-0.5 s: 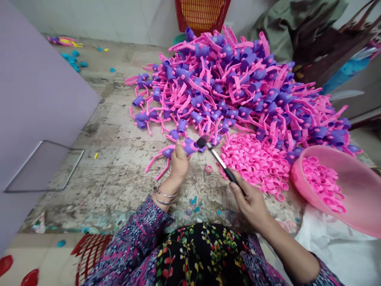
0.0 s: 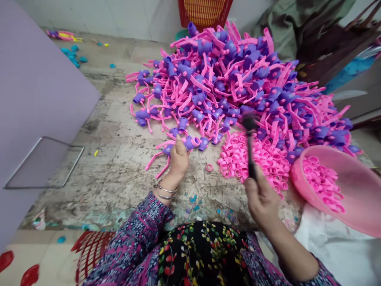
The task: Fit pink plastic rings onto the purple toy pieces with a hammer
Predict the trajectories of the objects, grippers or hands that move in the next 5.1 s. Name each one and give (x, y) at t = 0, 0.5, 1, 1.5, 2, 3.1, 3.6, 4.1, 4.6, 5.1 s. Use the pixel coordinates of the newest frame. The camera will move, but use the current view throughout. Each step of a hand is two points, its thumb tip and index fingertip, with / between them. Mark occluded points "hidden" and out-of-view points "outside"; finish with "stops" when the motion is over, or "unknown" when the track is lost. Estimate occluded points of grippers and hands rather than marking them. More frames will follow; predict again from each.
small black-handled hammer: (251, 164) (222, 176) (208, 177) (208, 178) (211, 180) stops
purple toy piece with pink lever: (186, 145) (186, 148) (186, 148) (193, 152) (197, 155) stops
pink plastic ring: (196, 142) (195, 145) (195, 145) (202, 150) (206, 155) (207, 157) (208, 158) (210, 160) hidden hidden
left hand: (175, 138)/(181, 133) (176, 140)/(177, 134) (176, 141)/(180, 135) (185, 143)/(192, 144) (193, 145)/(198, 153) (194, 146)/(200, 152) (198, 147)/(203, 158) (198, 149)/(199, 163) (197, 152)/(195, 151) (195, 151)/(194, 152)
right hand: (243, 181)/(241, 164) (228, 189)/(224, 177) (215, 188)/(214, 178) (215, 181)/(214, 171) (200, 161)/(205, 149) (202, 161)/(201, 151) (201, 164)/(202, 151) (214, 152)/(210, 153) (203, 146)/(201, 151) (203, 143)/(199, 152)

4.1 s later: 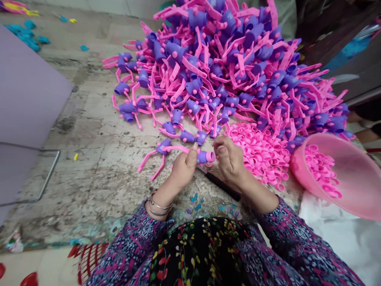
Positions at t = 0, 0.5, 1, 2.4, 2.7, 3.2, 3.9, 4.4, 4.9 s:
purple toy piece with pink lever: (200, 156) (199, 155) (198, 154) (198, 153) (198, 152) (189, 150) (183, 151) (181, 149) (179, 148)
pink plastic ring: (211, 157) hidden hidden hidden (207, 153) (201, 149) (194, 148) (202, 141) (203, 139)
left hand: (197, 146)/(198, 161) (196, 150)/(193, 148) (193, 149)/(191, 148) (192, 149)/(191, 147) (190, 148)/(193, 146) (179, 140)/(191, 142) (176, 137)/(186, 141) unknown
right hand: (217, 149)/(211, 150) (203, 142)/(200, 148) (203, 139)/(197, 149) (205, 140)/(200, 141) (208, 141)/(204, 149) (196, 154)/(198, 146) (190, 154)/(189, 142) (195, 146)/(195, 133) (199, 145)/(200, 137)

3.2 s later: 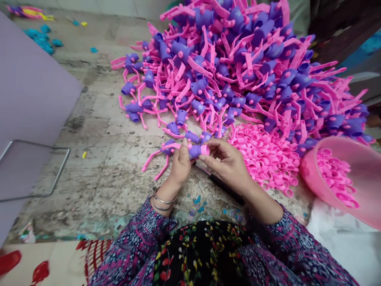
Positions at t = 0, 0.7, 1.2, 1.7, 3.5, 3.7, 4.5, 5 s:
purple toy piece with pink lever: (193, 151) (187, 152) (185, 150) (183, 149) (188, 151) stops
pink plastic ring: (205, 150) (199, 149) (207, 142) (208, 141) (202, 145) stops
right hand: (200, 156)/(203, 147) (194, 156)/(194, 143) (200, 147)/(200, 134) (203, 146)/(204, 138) (199, 152)/(201, 141) (199, 152)/(199, 139) (198, 152)/(199, 143) (199, 150)/(199, 144)

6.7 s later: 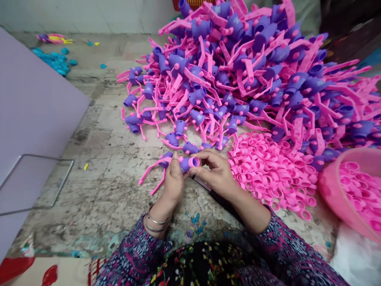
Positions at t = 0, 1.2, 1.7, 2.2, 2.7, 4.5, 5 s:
purple toy piece with pink lever: (184, 164) (184, 163) (187, 165) (204, 177) (198, 180) hidden hidden
pink plastic ring: (195, 162) (195, 162) (198, 164) (216, 180) (212, 183) hidden hidden
left hand: (175, 153)/(186, 155) (173, 156)/(184, 159) (177, 157)/(188, 163) (199, 174)/(201, 169) (193, 172)/(199, 167) unknown
right hand: (190, 170)/(191, 160) (189, 168)/(188, 157) (209, 153)/(193, 149) (220, 145)/(193, 152) (231, 146)/(200, 142) unknown

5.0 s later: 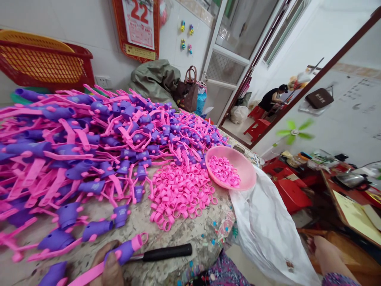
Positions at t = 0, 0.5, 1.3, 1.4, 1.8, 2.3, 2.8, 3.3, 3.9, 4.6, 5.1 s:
purple toy piece with pink lever: hidden (120, 254) (122, 259) (122, 258) (124, 258) (125, 258) (106, 259) (93, 265) (92, 264) (121, 255) (123, 255)
pink plastic ring: hidden (138, 243) (140, 245) (140, 245) (142, 245) (143, 246) (124, 246) (112, 246) (110, 247) (130, 245) (132, 248)

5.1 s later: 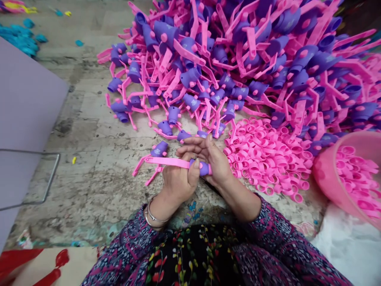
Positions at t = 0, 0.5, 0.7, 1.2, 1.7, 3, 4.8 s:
purple toy piece with pink lever: (201, 168) (202, 168) (202, 167) (201, 168) (201, 168) (182, 157) (187, 158)
pink plastic ring: (210, 169) (211, 169) (211, 167) (211, 169) (211, 170) (192, 157) (198, 160)
left hand: (197, 161)/(195, 156) (196, 160)/(201, 156) (196, 159)/(201, 158) (192, 161)/(199, 159) (195, 162)/(199, 163) (168, 144)/(182, 145) (177, 149)/(189, 145)
right hand: (209, 132)/(186, 142) (209, 132)/(186, 143) (209, 131)/(186, 143) (213, 130)/(185, 145) (201, 137)/(185, 150) (199, 141)/(187, 140) (182, 164)/(177, 145)

